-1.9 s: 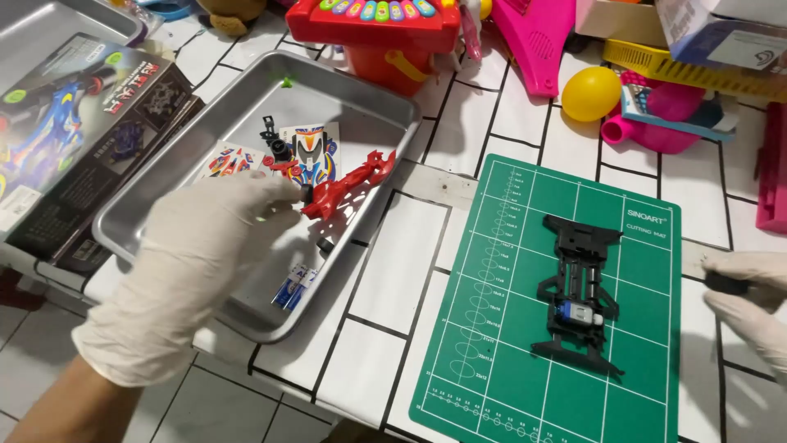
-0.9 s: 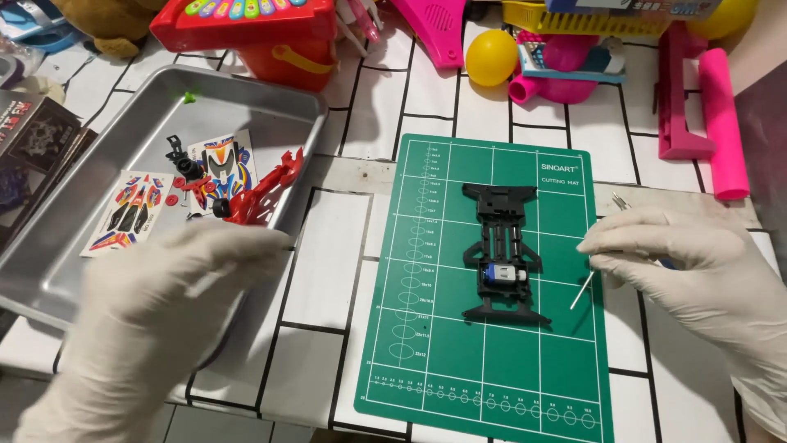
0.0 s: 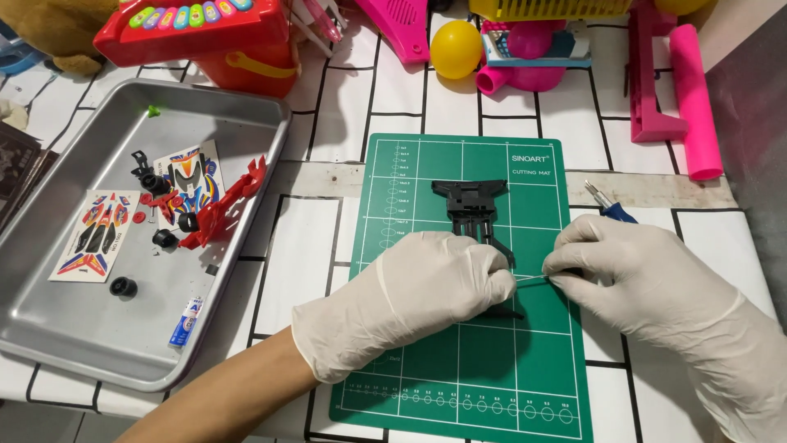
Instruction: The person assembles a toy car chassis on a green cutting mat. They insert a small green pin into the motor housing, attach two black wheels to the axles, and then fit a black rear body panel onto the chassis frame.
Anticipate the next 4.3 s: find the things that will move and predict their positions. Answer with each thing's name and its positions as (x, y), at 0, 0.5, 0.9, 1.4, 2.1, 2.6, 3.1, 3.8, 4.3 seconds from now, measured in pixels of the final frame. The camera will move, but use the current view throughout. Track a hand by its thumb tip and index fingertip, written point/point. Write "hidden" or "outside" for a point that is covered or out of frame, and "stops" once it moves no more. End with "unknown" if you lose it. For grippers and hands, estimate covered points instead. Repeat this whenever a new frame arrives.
black toy car chassis with motor: (473, 221) (473, 221) (473, 221) (474, 247) (469, 228) (468, 214) (462, 208) (458, 199) (460, 191)
metal axle with black wheel: (541, 277) (536, 279) (531, 277) (525, 282) (520, 275) (517, 273) (514, 267) (490, 266) (489, 257)
left hand: (495, 281)/(484, 285) (499, 281)/(487, 286) (492, 276)/(484, 282) (491, 288)/(460, 194) (486, 280)/(472, 225) (483, 271)/(475, 219) (481, 265)/(466, 207) (477, 253)/(458, 193) (473, 246)/(458, 188)
right hand: (558, 281)/(546, 275) (553, 283)/(543, 279) (552, 284)/(541, 277) (546, 286)/(534, 280) (540, 274)/(533, 268) (539, 274)/(531, 263) (551, 265)/(528, 259) (506, 270)/(494, 263) (503, 262)/(493, 251)

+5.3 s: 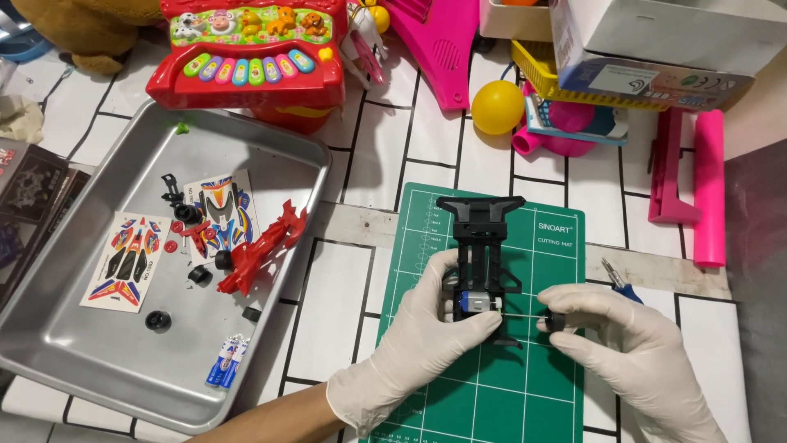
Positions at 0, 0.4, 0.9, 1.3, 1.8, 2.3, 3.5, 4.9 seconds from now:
black toy car chassis with motor: (480, 265) (479, 267) (483, 266) (487, 268) (488, 269) (490, 269) (492, 272) (520, 262)
metal axle with black wheel: (546, 320) (541, 316) (535, 316) (532, 319) (526, 320) (522, 322) (517, 323) hidden
left hand: (498, 316)/(477, 258) (498, 318)/(479, 259) (497, 314)/(484, 260) (470, 284)/(486, 266) (471, 285)/(488, 266) (502, 325)/(489, 265) (505, 329)/(492, 279) (203, 269)/(195, 224)
right hand: (554, 339)/(549, 307) (550, 336)/(546, 303) (540, 335)/(539, 304) (535, 336)/(536, 307) (527, 338)/(527, 307) (524, 341)/(525, 309) (520, 338)/(521, 309) (503, 291)/(510, 254)

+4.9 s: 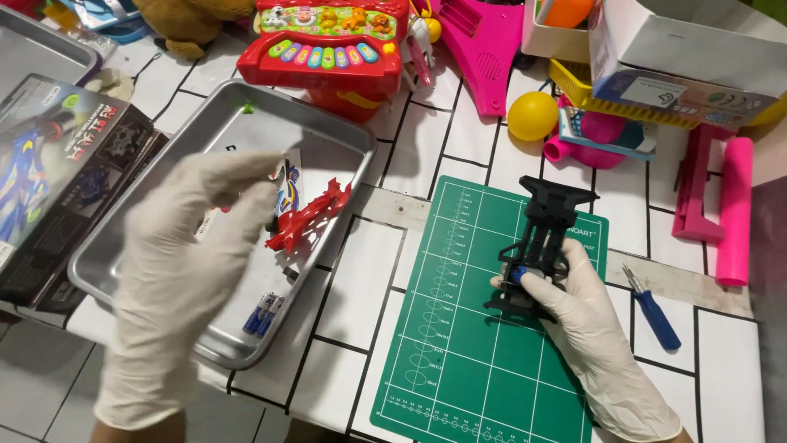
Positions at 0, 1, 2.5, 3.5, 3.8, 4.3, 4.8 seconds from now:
black wheel hub: hidden (236, 221) (486, 275) (490, 278) stops
left hand: (275, 196)/(273, 159) (237, 237)/(244, 213) (496, 292)/(498, 260) (495, 291)/(499, 263) (494, 294)/(497, 265) (492, 291)/(501, 264) (490, 291)/(493, 270)

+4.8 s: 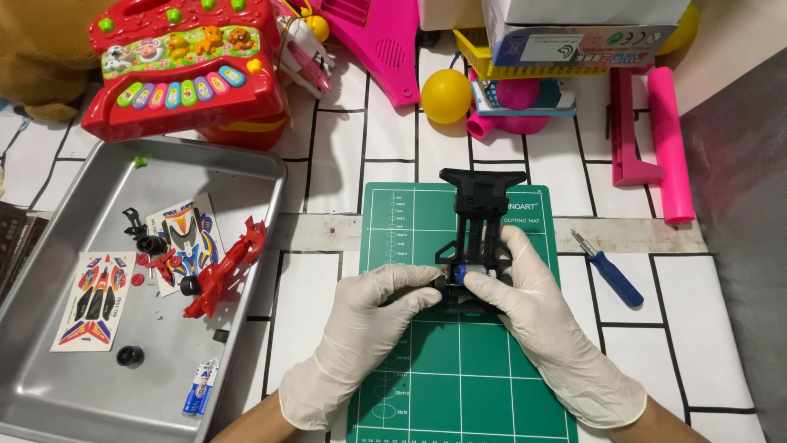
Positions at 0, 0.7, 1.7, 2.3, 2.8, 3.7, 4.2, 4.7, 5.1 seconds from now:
black toy car chassis with motor: (477, 240) (474, 243) (474, 242) (475, 240) (477, 235) (490, 238) (487, 239) (492, 235) (493, 232)
black rubber tire: (189, 285) (189, 285) (189, 285) (189, 285) (189, 285) (193, 279) (195, 276) (420, 290) (445, 280)
left hand: (438, 299)/(435, 275) (436, 307)/(436, 279) (441, 299)/(436, 271) (442, 301)/(440, 272) (444, 305)/(439, 277) (240, 284)/(224, 262) (201, 284)/(199, 267) (427, 303)/(419, 249) (449, 294)/(447, 259)
right hand: (468, 273)/(470, 232) (464, 276)/(466, 237) (483, 258)/(467, 232) (466, 279)/(468, 233) (455, 287)/(468, 235) (455, 292)/(478, 228) (455, 290)/(479, 232) (458, 284)/(484, 225) (460, 282)/(485, 222)

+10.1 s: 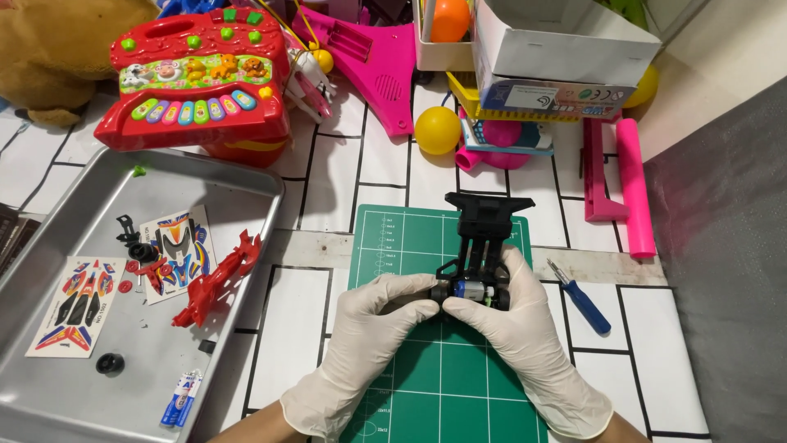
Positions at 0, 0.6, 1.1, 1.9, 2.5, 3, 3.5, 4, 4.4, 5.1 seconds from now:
black toy car chassis with motor: (481, 255) (481, 259) (480, 261) (480, 256) (480, 265) (479, 268) (477, 269) (475, 270) (475, 270) (473, 261)
black rubber tire: (439, 294) (438, 299) (438, 303) (438, 296) (437, 307) (436, 310) (436, 309) (437, 310) (436, 314) (433, 301)
small green gear pin: (488, 300) (487, 305) (487, 306) (484, 303) (486, 310) (485, 312) (483, 313) (482, 313) (482, 316) (477, 309)
left hand: (436, 309)/(432, 279) (436, 316)/(433, 286) (435, 319)/(434, 291) (432, 312)/(430, 281) (432, 321)/(430, 291) (434, 325)/(427, 295) (433, 325)/(426, 297) (434, 327)/(426, 299) (437, 332)/(428, 305) (432, 316)/(429, 278)
right hand: (446, 300)/(467, 251) (446, 305)/(468, 259) (444, 306)/(464, 259) (446, 304)/(465, 252) (445, 311)/(465, 258) (443, 313)/(463, 259) (441, 314)/(461, 263) (440, 315)/(459, 263) (441, 319)/(458, 266) (470, 286)/(457, 247)

